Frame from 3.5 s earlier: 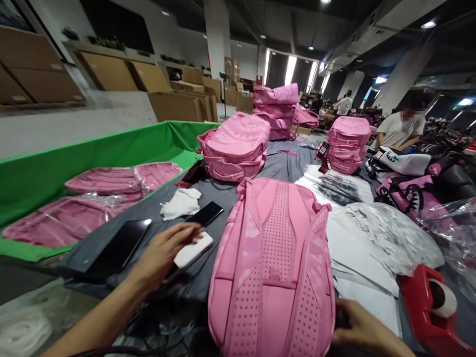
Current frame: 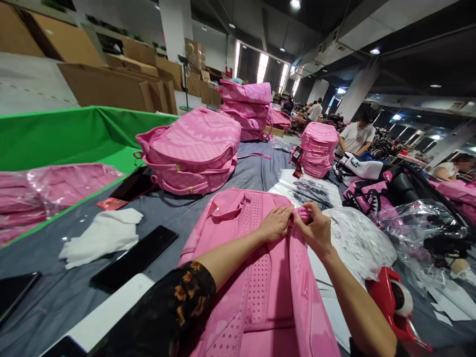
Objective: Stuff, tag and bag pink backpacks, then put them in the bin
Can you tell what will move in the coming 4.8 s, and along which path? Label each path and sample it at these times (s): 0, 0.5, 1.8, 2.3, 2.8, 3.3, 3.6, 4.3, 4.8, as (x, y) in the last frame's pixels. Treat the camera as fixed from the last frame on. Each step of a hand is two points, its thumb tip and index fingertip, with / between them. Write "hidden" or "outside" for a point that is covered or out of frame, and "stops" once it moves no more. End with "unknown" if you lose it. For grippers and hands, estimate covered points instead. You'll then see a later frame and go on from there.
pink backpack: (253, 278) (252, 280) (242, 315) (237, 298) (236, 286) (237, 277) (235, 275) (236, 266) (235, 268)
left hand: (290, 226)/(297, 209) (315, 241)/(326, 226) (280, 238)/(287, 229) outside (272, 279)/(268, 242) (268, 287)/(267, 245) (267, 281)/(266, 244) (265, 287)/(268, 244) (265, 287)/(267, 244)
right hand: (296, 211)/(300, 208) (310, 237)/(311, 233) (322, 212)/(320, 207) (265, 217)/(270, 208) (268, 233)/(265, 217) (265, 237)/(264, 218) (261, 226)/(263, 210) (263, 234)/(263, 229) (261, 233)/(261, 227)

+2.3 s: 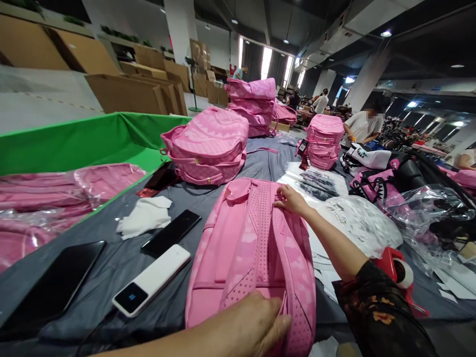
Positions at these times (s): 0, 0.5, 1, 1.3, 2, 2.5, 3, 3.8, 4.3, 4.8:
pink backpack: (253, 260) (251, 255) (251, 248) (250, 247) (250, 240) (249, 242) (249, 241) (249, 239) (252, 236) (256, 255)
left hand: (288, 327)/(281, 333) (281, 249)/(276, 222) (277, 256)/(275, 225) (276, 252)/(275, 223) (274, 256)/(276, 223) (275, 256)/(275, 223) (274, 258)/(275, 225) (274, 258)/(275, 225) (275, 254)/(281, 229) (297, 309)/(304, 270)
right hand: (273, 202)/(277, 194) (276, 215)/(273, 202) (274, 218)/(272, 202) (270, 209)/(271, 196) (272, 216)/(272, 212) (270, 215)/(270, 210) (271, 215)/(271, 217) (270, 213)/(272, 213) (273, 187)/(280, 188) (278, 181)/(277, 178)

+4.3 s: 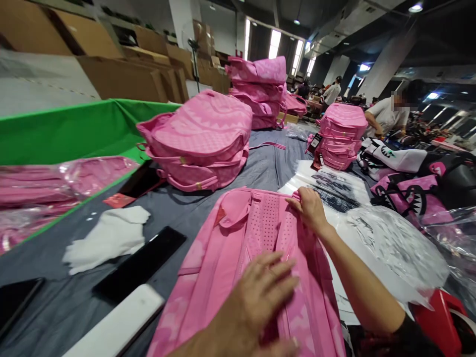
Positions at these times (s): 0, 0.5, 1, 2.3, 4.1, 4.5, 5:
pink backpack: (253, 283) (258, 311) (256, 295) (256, 309) (257, 289) (251, 280) (258, 277)
left hand: (289, 331)/(299, 283) outside/(335, 356) (261, 203)/(248, 177) (258, 216)/(259, 205) unknown
right hand: (283, 200)/(292, 201) (290, 192)/(288, 186) (296, 202)/(290, 199) (280, 208)/(278, 208) (244, 226)/(237, 208) (256, 270)/(256, 256) (254, 306)/(248, 294)

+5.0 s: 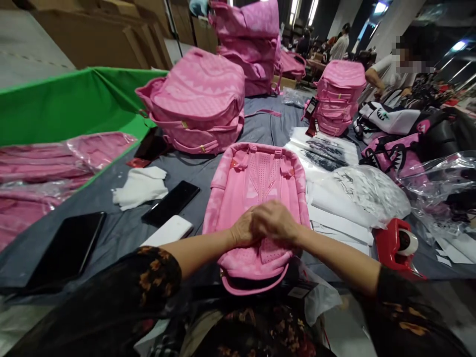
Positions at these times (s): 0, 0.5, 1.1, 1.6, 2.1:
pink backpack: (257, 210) (256, 209) (254, 234) (258, 211) (258, 211)
left hand: (267, 225)/(267, 226) (267, 211)/(271, 201) (272, 209)/(270, 200) (274, 205)/(274, 187) (274, 204)/(274, 186)
right hand: (254, 221)/(249, 217) (248, 262)/(249, 257) (278, 191)/(275, 184) (297, 163)/(298, 165) (319, 148)/(320, 151)

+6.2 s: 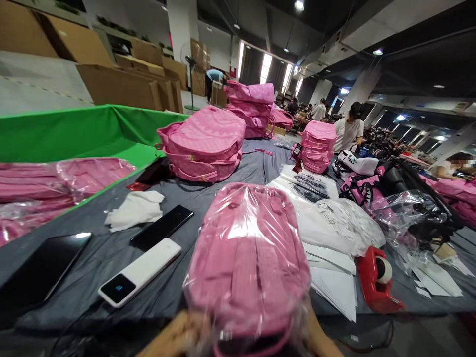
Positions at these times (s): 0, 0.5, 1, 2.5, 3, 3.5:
pink backpack: (249, 256) (259, 206) stops
clear plastic bag: (249, 266) (241, 226) (243, 224) (249, 222) (258, 218) (251, 222)
hang tags in clear sleeve: hidden (285, 300) (283, 297) (276, 311) (288, 240) hidden
left hand: (216, 302)/(208, 319) (183, 280)/(181, 293) (267, 289)/(274, 283) (280, 302)/(280, 310) (294, 236)/(300, 235) (309, 238)/(309, 227)

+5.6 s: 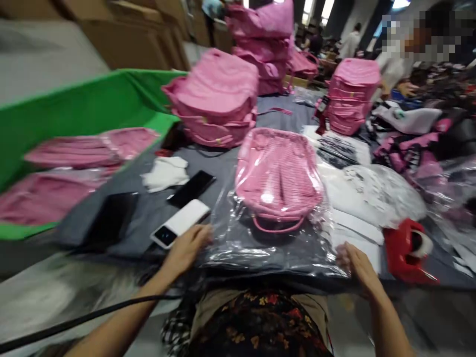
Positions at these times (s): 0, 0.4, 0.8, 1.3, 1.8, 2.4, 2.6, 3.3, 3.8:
clear plastic bag: (274, 203) (275, 203) (267, 199) (274, 199) (274, 190) (274, 188) stops
right hand: (343, 243)/(338, 251) (337, 235)/(342, 251) (341, 239)/(337, 247) (345, 253)/(339, 251) (346, 216)/(338, 221) (347, 216)/(340, 219) (347, 217)/(339, 220) (342, 209)/(338, 217) (423, 258)/(415, 263)

